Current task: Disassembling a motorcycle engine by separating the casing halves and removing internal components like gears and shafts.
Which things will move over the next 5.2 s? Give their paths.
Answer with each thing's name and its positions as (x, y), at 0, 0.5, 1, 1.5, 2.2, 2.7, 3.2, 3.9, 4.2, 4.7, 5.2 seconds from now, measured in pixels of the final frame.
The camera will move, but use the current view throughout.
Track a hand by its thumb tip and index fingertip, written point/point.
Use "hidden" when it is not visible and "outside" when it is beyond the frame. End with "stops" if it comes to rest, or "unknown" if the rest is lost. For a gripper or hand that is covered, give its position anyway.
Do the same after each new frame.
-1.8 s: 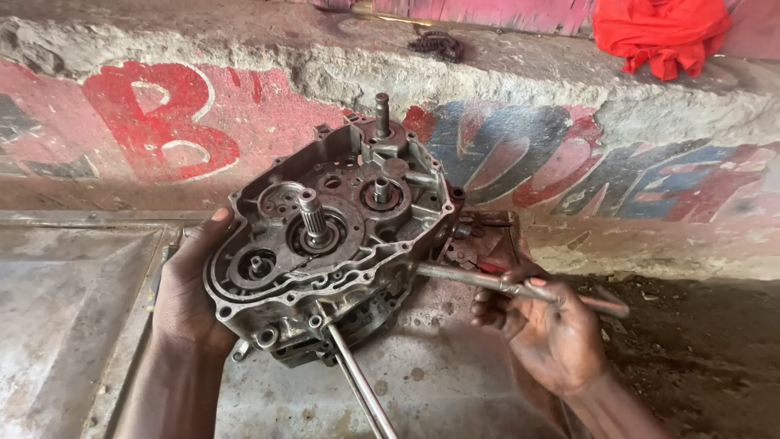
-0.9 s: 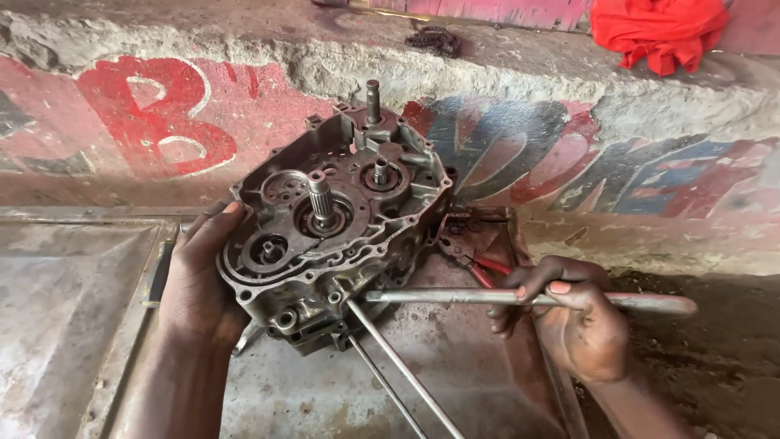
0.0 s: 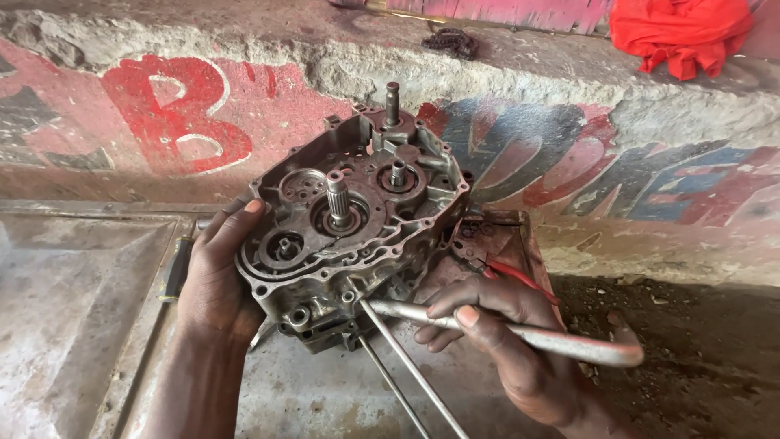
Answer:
lower crankcase half with gears: (347, 327) (351, 328) (352, 327) (352, 325) (371, 322) (366, 323) (364, 323) (365, 326) (362, 328) (360, 325) (355, 326)
L-shaped metal bar: (512, 330) (487, 308) (480, 310) (480, 306) (527, 315) (494, 308) (478, 313) (489, 307) (480, 304) (489, 283) (492, 283)
left hand: (259, 206)/(270, 197) (260, 202)/(269, 200) (266, 204)/(270, 207) (270, 201)/(273, 183) (269, 208)/(274, 192) (269, 209)/(274, 196) (268, 209)/(271, 190) (266, 214)/(273, 193) (266, 219)/(276, 195) (262, 218)/(275, 192) (256, 223)/(270, 197)
right hand: (463, 314)/(429, 317) (481, 295)/(451, 304) (467, 295)/(438, 301) (469, 290)/(460, 290) (545, 226)/(539, 224) (465, 256)/(455, 231) (465, 279)/(450, 257) (470, 263)/(462, 235) (457, 251)/(449, 231) (470, 258)/(477, 231) (456, 268)/(459, 237)

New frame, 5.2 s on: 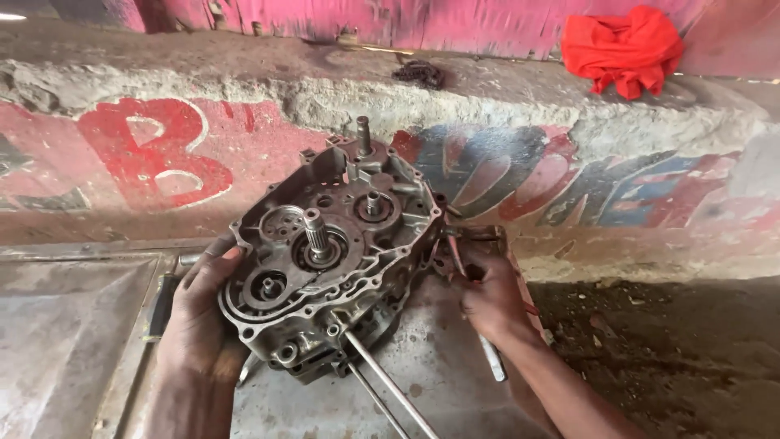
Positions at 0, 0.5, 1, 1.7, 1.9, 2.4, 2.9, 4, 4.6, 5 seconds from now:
upper crankcase half: (333, 250) (334, 243) (330, 241) (335, 254) (334, 248) (341, 245) (323, 243) (319, 248) (324, 247) (312, 243)
lower crankcase half with gears: (341, 351) (341, 347) (338, 343) (348, 348) (346, 346) (345, 344) (334, 340) (325, 338) (351, 331) (342, 332)
L-shaped metal bar: (473, 299) (480, 299) (482, 295) (493, 341) (491, 334) (497, 305) (493, 339) (475, 330) (469, 300) (477, 306)
left hand: (239, 255)/(252, 229) (241, 248)/(251, 229) (239, 246)/(249, 224) (234, 251)/(270, 218) (236, 243)/(265, 212) (200, 278)/(235, 297) (216, 260)/(231, 283) (131, 220)/(128, 222) (343, 262)/(343, 264) (306, 264)/(321, 263)
right hand: (438, 286)/(439, 255) (455, 287)/(448, 252) (451, 273)/(445, 244) (467, 319)/(465, 269) (463, 313)/(462, 263) (454, 284)/(456, 257) (462, 327)/(454, 276) (465, 310)/(449, 311) (461, 266)/(451, 261) (440, 276)/(430, 258)

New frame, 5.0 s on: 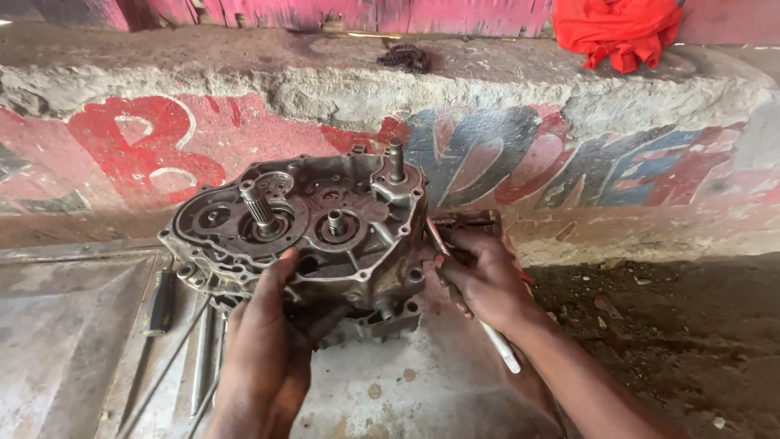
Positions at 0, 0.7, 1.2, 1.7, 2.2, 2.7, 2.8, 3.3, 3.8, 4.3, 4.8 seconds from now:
upper crankcase half: (299, 238) (312, 250) (317, 254) (307, 248) (302, 243) (302, 251) (308, 246) stops
lower crankcase half with gears: (335, 323) (336, 352) (338, 356) (332, 354) (317, 361) (309, 371) (308, 371) (310, 373) (305, 376) (310, 374) (302, 382)
L-shaped metal bar: (467, 293) (529, 225) (503, 212) (380, 208) (380, 197) (373, 220) (349, 169) (365, 191) (375, 224) (361, 253) (347, 242)
left hand: (291, 258)/(307, 256) (258, 263)/(269, 253) (289, 294)/(296, 286) (303, 281)/(298, 282) (291, 280)/(280, 290) (283, 281)/(285, 292) (290, 277)/(300, 278) (294, 280)/(289, 297) (291, 278)/(279, 300) (292, 283)/(287, 297) (290, 283)/(293, 286)
right hand: (429, 264)/(419, 247) (510, 222)/(503, 223) (491, 235)/(494, 193) (461, 275)/(417, 195) (462, 262)/(395, 216) (472, 238)/(414, 210) (459, 238)/(388, 175) (461, 234)/(396, 163) (461, 235)/(396, 200) (438, 257)/(373, 233) (434, 261)/(372, 218)

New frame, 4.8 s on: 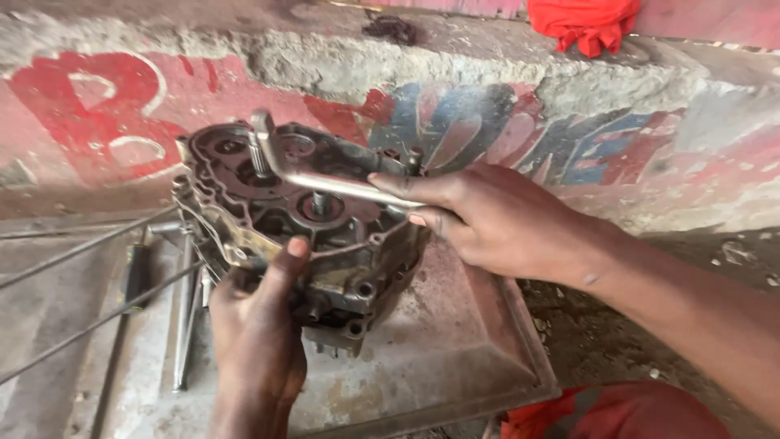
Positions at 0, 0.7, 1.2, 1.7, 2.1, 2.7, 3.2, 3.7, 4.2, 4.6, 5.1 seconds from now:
upper crankcase half: (305, 207) (307, 205) (311, 232) (333, 164) (345, 191) (289, 203) (257, 208) (277, 213) (366, 208) (433, 186) (616, 97)
lower crankcase half with gears: (329, 323) (331, 306) (353, 313) stops
L-shaped metal bar: (366, 193) (490, 203) (440, 212) (526, 89) (498, 136) (501, 306) (491, 304) (480, 302) stops
left hand: (296, 241)/(295, 248) (282, 228)/(291, 257) (273, 263)/(270, 266) (241, 235)/(262, 197) (242, 244)/(283, 217) (186, 267)/(231, 209) (135, 274)/(154, 207) (147, 275)/(176, 206) (235, 271)/(264, 205) (334, 289)/(336, 239) (421, 178)/(407, 141)
right hand: (437, 219)/(376, 179) (472, 185)/(472, 190) (440, 177)/(442, 184) (497, 103)/(486, 123) (478, 143)/(472, 152) (440, 245)/(429, 236) (428, 287)/(421, 283) (470, 205)/(442, 212) (543, 208)/(489, 197) (551, 200)/(492, 183) (701, 150)/(698, 90)

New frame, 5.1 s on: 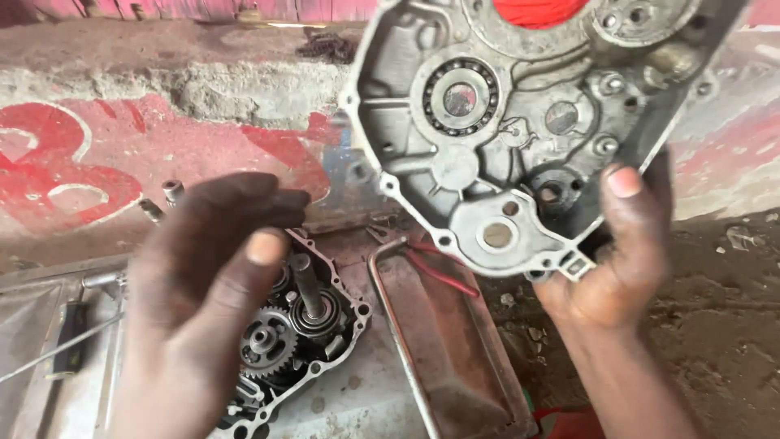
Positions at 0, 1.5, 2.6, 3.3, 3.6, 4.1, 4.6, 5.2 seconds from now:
upper crankcase half: (524, 116) (340, 188) (337, 196) (320, 202) stops
left hand: (273, 244)/(276, 193) (317, 237)/(294, 190) (243, 218)/(286, 199) (254, 255)/(275, 246) (256, 252)/(229, 308) (236, 238)/(233, 282) (224, 236)/(236, 271) (236, 241)/(245, 267)
right hand: (616, 179)/(615, 101) (387, 284)/(366, 243) (376, 302)/(359, 251) (299, 316)/(299, 305) (300, 310)/(300, 296) (289, 295)/(294, 301) (289, 287)/(320, 312) (292, 395)/(309, 244)

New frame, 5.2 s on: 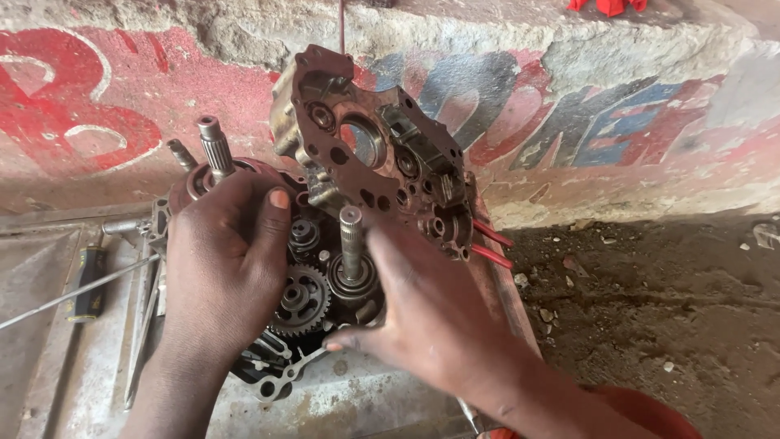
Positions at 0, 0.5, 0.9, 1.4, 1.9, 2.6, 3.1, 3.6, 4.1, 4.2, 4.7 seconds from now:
kick-start shaft with spring and gear: (351, 256) (351, 256) (351, 256) (351, 256) (351, 256) (352, 255) (355, 247) (411, 225) (517, 200) (504, 201) (456, 229)
left hand: (278, 190)/(283, 220) (278, 192)/(282, 221) (277, 192)/(284, 216) (279, 191)/(281, 219) (278, 194)/(287, 214) (304, 273)/(325, 273) (294, 258)/(324, 260) (335, 252)/(321, 265) (337, 231)/(318, 249) (343, 217)/(341, 213) (473, 305)/(442, 199)
right hand: (326, 356)/(352, 201) (317, 327)/(354, 282) (310, 341)/(346, 266) (318, 342)/(349, 266) (312, 334)/(346, 250) (339, 262)/(343, 265) (341, 249)/(347, 255) (436, 192)/(421, 198) (546, 173)/(542, 167) (538, 172)/(530, 172) (475, 159)/(464, 180)

